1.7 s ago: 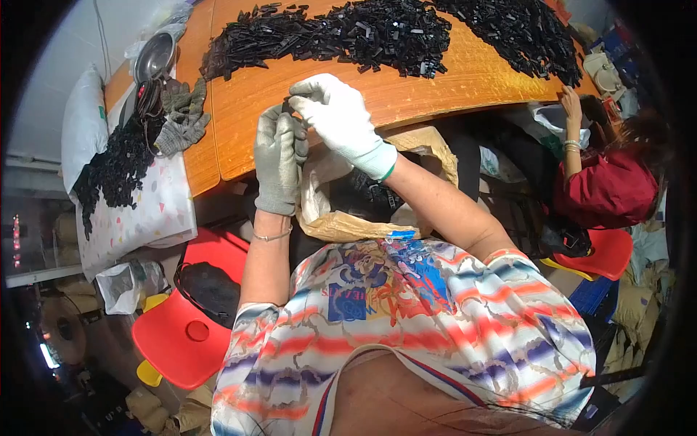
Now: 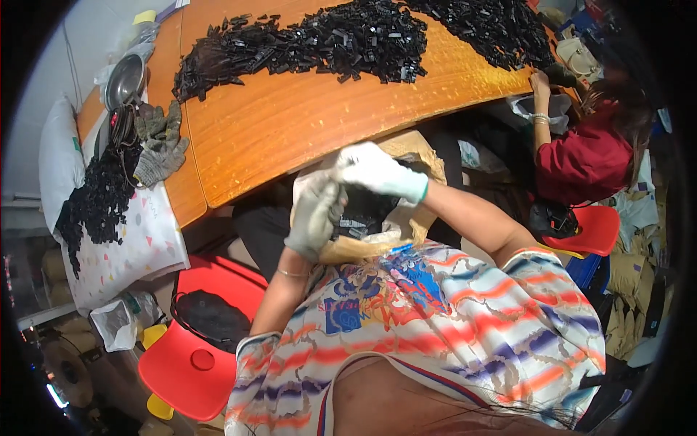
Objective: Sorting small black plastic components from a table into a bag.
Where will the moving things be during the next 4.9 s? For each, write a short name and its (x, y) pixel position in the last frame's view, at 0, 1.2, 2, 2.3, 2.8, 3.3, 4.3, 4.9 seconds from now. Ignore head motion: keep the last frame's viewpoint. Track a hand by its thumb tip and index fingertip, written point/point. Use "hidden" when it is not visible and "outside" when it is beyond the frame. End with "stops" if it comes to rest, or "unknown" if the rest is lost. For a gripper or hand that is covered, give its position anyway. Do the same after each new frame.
black tapered plastic piece: hidden (257, 98) (255, 100) (244, 99) (272, 130) (250, 118) (249, 125) (251, 130)
small black plastic clip: hidden (287, 87) (299, 128) (304, 144) stops
left hand: (331, 181)/(339, 185) (246, 99)/(248, 93) (254, 107)/(247, 102) (244, 105)/(239, 96) (268, 134)/(261, 123) (246, 126)/(254, 114) (247, 134)/(252, 122) (251, 137)/(258, 127)
right hand: (336, 173)/(341, 175) (297, 98)/(295, 96) (294, 108)/(302, 105) (299, 95)/(298, 93) (277, 105)/(287, 112) (264, 106)/(281, 110) (253, 112)/(252, 112) (257, 133)/(257, 122)

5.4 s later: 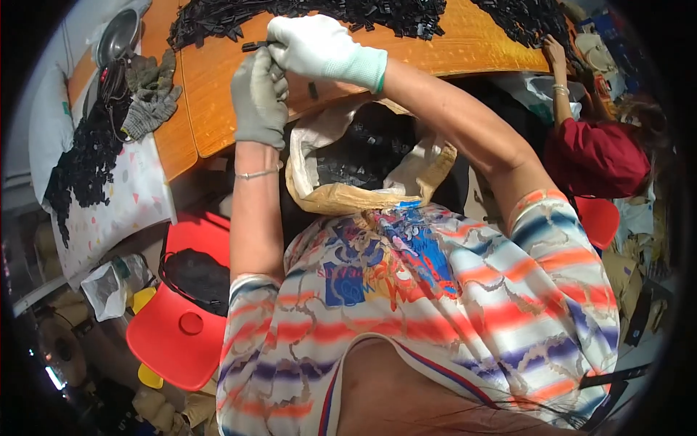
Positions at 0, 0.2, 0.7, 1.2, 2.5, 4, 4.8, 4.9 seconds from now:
black tapered plastic piece: (275, 50) (282, 41) (353, 190) hidden hidden hidden hidden hidden
small black plastic clip: (313, 90) (313, 90) (313, 90) (308, 75) hidden hidden hidden hidden
black tapered plastic piece: hidden hidden hidden hidden hidden hidden (237, 39) (249, 57)
left hand: (262, 47)/(274, 56) (269, 51)/(282, 58) (346, 156)/(353, 162) (254, 50)/(254, 36) (252, 61)/(262, 53) (345, 147)/(347, 140) (217, 49)/(227, 36) (218, 59)/(233, 45)
right hand: (272, 46)/(276, 39) (287, 33)/(286, 33) (348, 148)/(359, 154) (304, 87)/(317, 79) (262, 39)/(265, 35) (342, 116)/(356, 120) (270, 68)/(272, 69) (279, 71)/(279, 74)

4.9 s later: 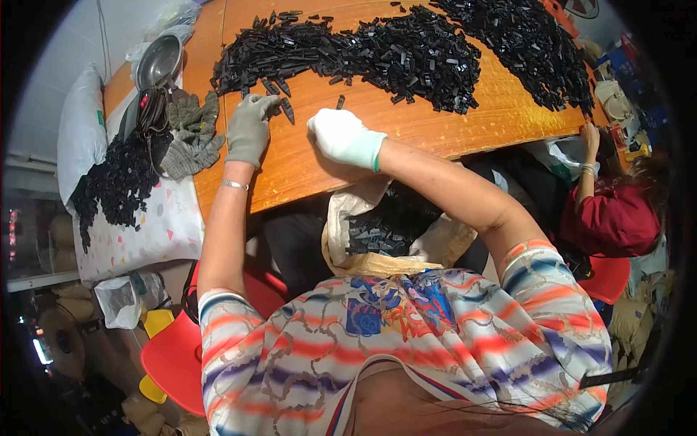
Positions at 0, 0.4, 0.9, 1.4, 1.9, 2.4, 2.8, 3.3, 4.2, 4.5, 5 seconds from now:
black tapered plastic piece: (273, 109) (267, 107) (259, 119) (286, 126) (288, 128) (312, 139) (331, 149) hidden hidden hidden hidden
black tapered plastic piece: (288, 110) (288, 110) (288, 110) (288, 110) (288, 110) (288, 110) (288, 110) (288, 110) (280, 133) (293, 132) (291, 143)
small black plastic clip: (340, 101) (340, 101) (340, 101) (340, 101) (340, 101) (340, 101) (340, 101) (340, 101) hidden hidden (301, 118)
left hand: (257, 113)/(271, 101) (270, 109)/(259, 110) (259, 121)/(259, 115) (275, 133)/(288, 126) (284, 135)/(295, 127) (303, 125)/(315, 138) (324, 155)/(329, 157) (355, 207)/(357, 191) (284, 134)/(272, 123) (294, 134)/(284, 123) (296, 137)/(296, 131)
right hand: (317, 136)/(316, 138) (332, 144)/(335, 146) (314, 135)/(320, 138) (292, 118)/(289, 109) (295, 123)/(292, 110) (314, 133)/(319, 126) (348, 144)/(338, 143) (361, 140)/(371, 142) (316, 124)/(320, 127) (311, 127)/(306, 124) (311, 121)/(307, 111)

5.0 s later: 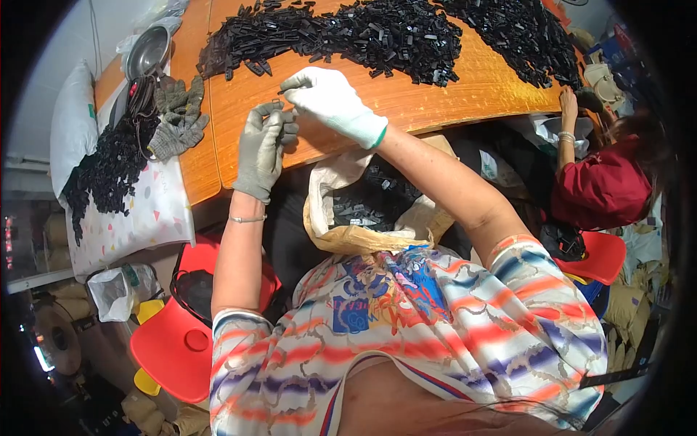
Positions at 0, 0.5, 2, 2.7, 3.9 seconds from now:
black tapered plastic piece: (270, 114) (276, 109) hidden (311, 114) hidden
left hand: (276, 110)/(277, 106) (276, 115)/(282, 112) (278, 115)/(287, 124) (298, 117)/(311, 120) (250, 75)/(255, 68)
right hand: (290, 94)/(287, 86) (286, 102)/(284, 92) (290, 119)/(290, 111) (323, 92)/(319, 99) (318, 59)/(317, 59)

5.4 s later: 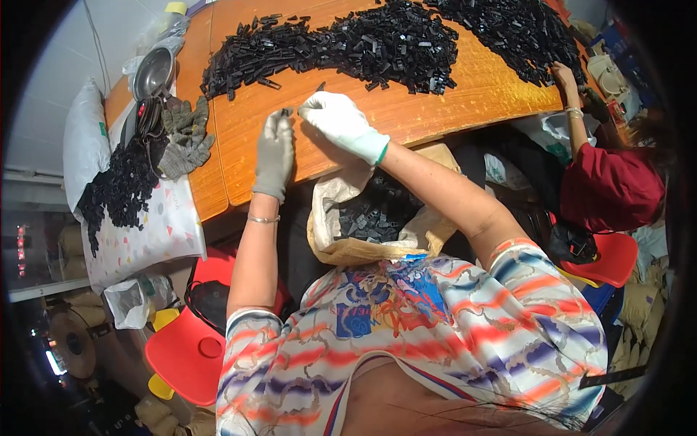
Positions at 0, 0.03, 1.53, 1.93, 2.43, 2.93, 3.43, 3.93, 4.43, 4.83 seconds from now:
black tapered plastic piece: (285, 113) (288, 113) (285, 130) (283, 127) (283, 126) (293, 122) (304, 118) (325, 135) hidden hidden
left hand: (284, 119)/(284, 115) (281, 119)/(289, 114) (278, 133)/(289, 129) (279, 132)/(288, 130) (283, 131)/(290, 128) (287, 126)/(298, 138) (298, 122)/(311, 124) (313, 140)/(333, 142) (338, 193)/(340, 179) (265, 97)/(267, 87)
right hand: (305, 111)/(308, 113) (305, 111)/(307, 113) (293, 118)/(292, 115) (291, 122)/(289, 115) (292, 123)/(290, 114) (298, 127)/(301, 122) (317, 106)/(319, 109) (325, 128)/(319, 129) (330, 110)/(333, 116) (314, 91)/(319, 88)

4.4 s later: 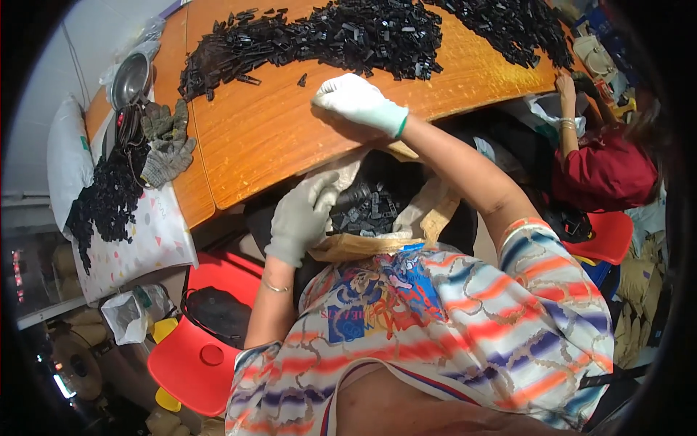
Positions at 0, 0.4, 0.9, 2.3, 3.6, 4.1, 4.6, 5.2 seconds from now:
black tapered plastic piece: (248, 80) (251, 82) (250, 86) (278, 119) hidden (300, 112) hidden hidden
left hand: (329, 187)/(330, 172) (247, 93)/(248, 82) (252, 92)/(247, 89) (278, 124)/(283, 115) (290, 126)/(296, 125) (291, 118)/(299, 120) (341, 179)/(347, 188) (279, 64)/(284, 43)
right hand: (316, 101)/(318, 108) (297, 82)/(303, 80) (306, 84)/(304, 79) (305, 115)/(297, 110) (302, 127)/(306, 120) (308, 104)/(309, 100) (345, 172)/(351, 173) (308, 70)/(310, 68)

